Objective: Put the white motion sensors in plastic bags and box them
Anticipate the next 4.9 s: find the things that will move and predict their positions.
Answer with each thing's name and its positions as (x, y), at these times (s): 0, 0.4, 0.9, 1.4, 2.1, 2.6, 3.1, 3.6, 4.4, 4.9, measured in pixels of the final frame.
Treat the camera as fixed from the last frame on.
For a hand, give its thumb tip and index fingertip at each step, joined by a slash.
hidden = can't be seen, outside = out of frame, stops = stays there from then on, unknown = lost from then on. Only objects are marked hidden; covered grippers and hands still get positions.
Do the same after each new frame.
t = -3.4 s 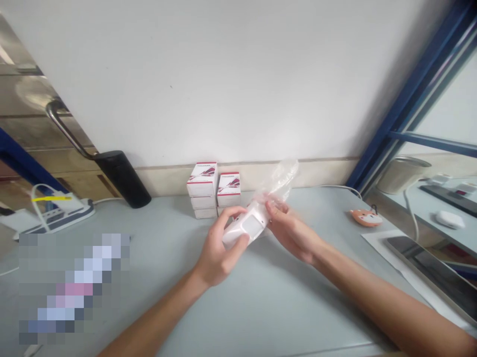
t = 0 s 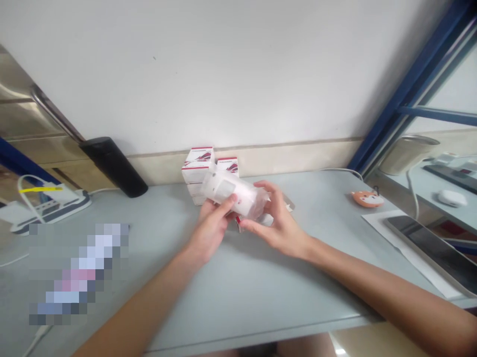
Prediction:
white motion sensor: (233, 192) (243, 188) (242, 199) (241, 198) (244, 193) (246, 204) (246, 185) (236, 213) (279, 197) (275, 189)
clear plastic bag: (237, 193) (245, 188) (245, 198) (244, 197) (246, 192) (246, 204) (243, 184) (238, 210) (280, 196) (277, 188)
white and red carton: (243, 220) (243, 220) (243, 220) (243, 220) (243, 220) (243, 220) (243, 220) (243, 220) (262, 212) (259, 204)
left hand: (237, 193)/(234, 180) (246, 208)/(218, 170) (247, 207)/(241, 190) (241, 201)/(236, 190) (238, 194)/(235, 185) (229, 192)/(250, 203) (231, 192)/(238, 201) (226, 187)/(234, 203) (254, 224)/(253, 201) (254, 217)/(252, 195)
right hand: (243, 222)/(253, 188) (268, 184)/(272, 190) (265, 183)/(268, 191) (265, 178)/(268, 191) (269, 181)/(274, 189) (266, 180)/(271, 192) (268, 179)/(274, 193) (243, 237)/(243, 202) (276, 207)/(274, 185) (273, 198)/(273, 177)

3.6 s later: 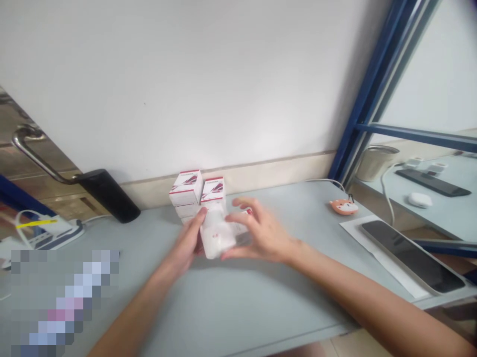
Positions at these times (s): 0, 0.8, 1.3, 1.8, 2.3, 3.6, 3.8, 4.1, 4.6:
white motion sensor: (218, 233) (264, 213) (259, 206) hidden hidden hidden hidden hidden hidden
clear plastic bag: (219, 230) (264, 212) (260, 205) hidden hidden hidden hidden hidden hidden
white and red carton: (243, 228) (245, 230) (242, 223) (235, 219) (226, 211) (233, 232) (234, 232) (235, 232) (221, 211)
left hand: (208, 210)/(219, 223) (240, 241)/(239, 219) (239, 234)/(237, 213) (234, 231)/(232, 210) (230, 223)/(215, 198) (238, 232)/(226, 212) (237, 232)/(228, 211) (237, 232)/(231, 212) (211, 211)/(202, 202)
right hand: (223, 255)/(222, 222) (260, 223)/(259, 201) (257, 214)/(257, 194) (257, 208)/(252, 191) (246, 209)/(246, 185) (242, 219)/(245, 220) (241, 218)/(245, 222) (239, 216)/(245, 219) (234, 233)/(236, 198)

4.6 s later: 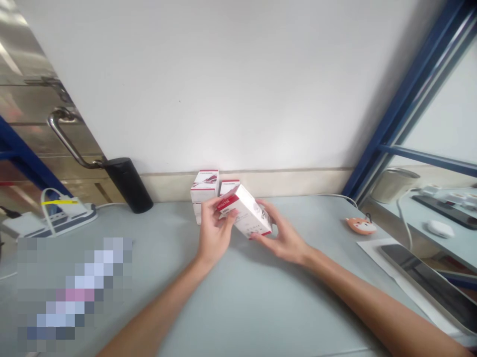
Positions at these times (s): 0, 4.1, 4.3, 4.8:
white and red carton: (244, 211) (329, 177) (324, 178) (324, 178)
white and red carton: (205, 184) (306, 177) (306, 176) (257, 191)
white and red carton: (198, 207) (308, 198) (299, 192) (299, 192)
white and red carton: (199, 219) (307, 209) stops
white and red carton: (229, 186) (328, 197) stops
left hand: (234, 211)/(225, 201) (309, 179)/(296, 167) (316, 186)/(303, 172) (246, 193)/(260, 193)
right hand: (254, 235)/(258, 201) (349, 181)/(335, 178) (347, 177)/(333, 173) (292, 191)/(289, 181)

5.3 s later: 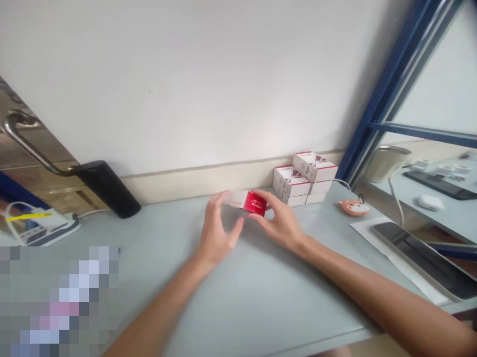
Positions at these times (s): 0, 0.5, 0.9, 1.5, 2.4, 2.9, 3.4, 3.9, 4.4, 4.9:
white and red carton: (244, 202) (248, 214) (250, 214) (230, 211) (225, 207) (226, 209) (225, 206) (225, 207) (225, 208) (228, 204)
small white mounting bracket: hidden hidden hidden (252, 203) (263, 222) hidden hidden hidden hidden (265, 196)
left hand: (239, 217)/(228, 194) (248, 232)/(252, 216) (249, 229)/(250, 202) (234, 222)/(245, 198) (228, 219)/(243, 195) (229, 221)/(246, 199) (227, 218)/(240, 195) (227, 218)/(240, 195) (229, 219)/(242, 198) (227, 214)/(230, 191)
right hand: (250, 214)/(253, 193) (273, 196)/(258, 197) (279, 191)/(275, 183) (259, 204)/(254, 199) (258, 214)/(247, 209) (250, 227)/(248, 222) (289, 176)/(289, 174) (300, 177)/(298, 176) (256, 215)/(250, 215) (270, 198)/(268, 194)

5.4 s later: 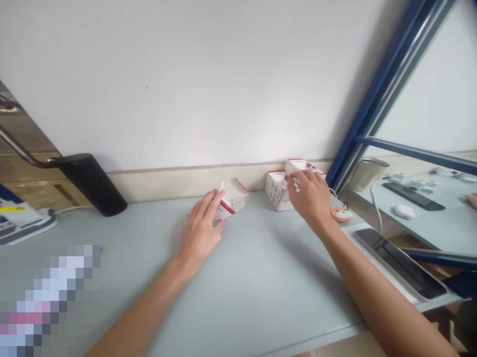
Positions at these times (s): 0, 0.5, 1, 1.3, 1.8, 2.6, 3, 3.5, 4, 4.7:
white and red carton: (220, 206) (220, 207) (223, 214) (227, 216) (199, 210) (189, 212) stops
white motion sensor: hidden hidden hidden hidden (264, 204) (252, 219) (257, 229) (230, 223) (228, 220) (238, 235)
clear plastic bag: hidden hidden hidden hidden (264, 202) (253, 212) (259, 215) (268, 190) (249, 201) (249, 201)
left hand: (219, 216)/(223, 193) (219, 216)/(224, 193) (224, 223)/(241, 204) (228, 226)/(241, 205) (204, 222)/(219, 203) (242, 222)/(251, 219) (254, 241)/(261, 230) (232, 227)/(241, 216) (221, 217)/(234, 216) (229, 230)/(245, 221)
right hand: (292, 180)/(289, 179) (291, 179)/(286, 175) (250, 214)/(246, 215) (251, 214)/(248, 215) (272, 195)/(265, 193) (266, 191)/(267, 190) (276, 196)/(278, 190) (287, 190)/(284, 184) (260, 219)/(244, 209) (246, 203)/(249, 216)

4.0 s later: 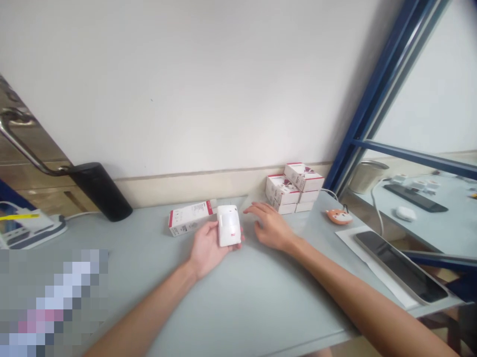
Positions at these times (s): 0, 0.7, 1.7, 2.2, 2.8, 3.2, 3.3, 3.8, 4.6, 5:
white motion sensor: (229, 225) (238, 239) (248, 251) (241, 255) (245, 264) (233, 252) (234, 250) (224, 230) (231, 242) (232, 239)
clear plastic bag: (253, 201) (253, 201) (253, 201) (253, 201) (253, 201) (253, 201) (253, 201) (253, 201) (267, 198) (253, 199)
left hand: (222, 222)/(235, 221) (230, 235)/(246, 226) (238, 241)/(257, 252) (233, 242)/(249, 269) (237, 250)/(255, 260) (225, 240)/(247, 250) (225, 239)/(245, 249) (216, 226)/(233, 225) (224, 234)/(243, 243) (222, 230)/(242, 221)
right hand: (260, 223)/(244, 214) (246, 209)/(249, 221) (321, 158)/(315, 176) (342, 151)/(339, 164) (326, 162)/(319, 171) (281, 189)/(274, 187) (275, 196)/(267, 194) (254, 221)/(244, 207) (285, 184)/(281, 186) (272, 187)/(257, 190)

